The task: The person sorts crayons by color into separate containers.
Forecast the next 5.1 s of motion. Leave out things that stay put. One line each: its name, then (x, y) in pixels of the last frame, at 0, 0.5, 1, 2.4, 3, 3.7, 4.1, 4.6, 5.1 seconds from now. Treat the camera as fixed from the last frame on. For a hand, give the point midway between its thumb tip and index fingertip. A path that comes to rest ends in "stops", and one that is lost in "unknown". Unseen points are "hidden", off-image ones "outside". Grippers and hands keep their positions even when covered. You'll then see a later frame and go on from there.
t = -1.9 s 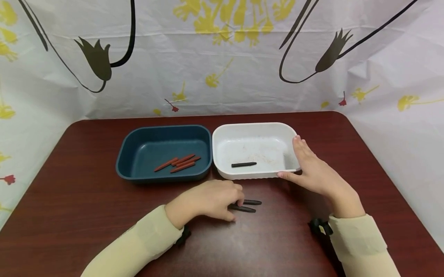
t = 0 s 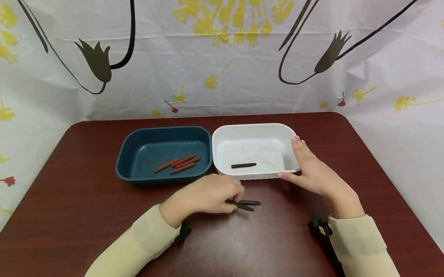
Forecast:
black crayon: (241, 205) (242, 195) (236, 181) (232, 150) (232, 150) (231, 158) stops
left hand: (238, 206) (241, 197) (237, 183) (233, 154) (233, 154) (233, 155) (231, 156) (230, 157) (231, 163)

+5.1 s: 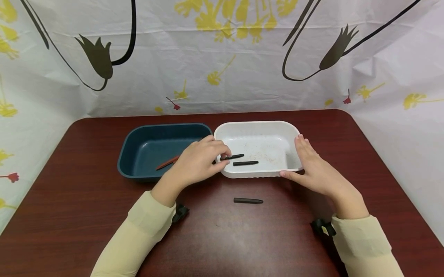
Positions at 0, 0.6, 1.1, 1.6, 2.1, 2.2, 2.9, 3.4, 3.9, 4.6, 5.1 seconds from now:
left hand: (233, 161) (239, 170) (243, 180) (249, 193) (250, 204) (250, 205) (252, 205) (249, 208) (242, 208) (245, 208) (247, 207)

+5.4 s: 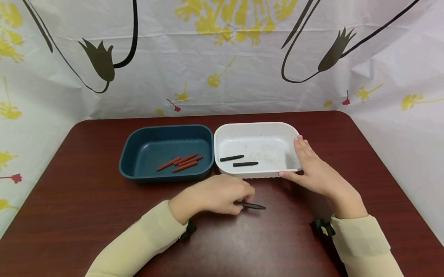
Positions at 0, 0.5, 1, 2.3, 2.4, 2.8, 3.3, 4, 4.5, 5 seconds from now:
black crayon: (250, 205) (252, 200) (246, 191) (237, 158) (236, 155) (236, 149) (236, 150) (230, 154) stops
left hand: (247, 206) (248, 201) (243, 191) (236, 159) (236, 157) (236, 152) (236, 152) (235, 146) stops

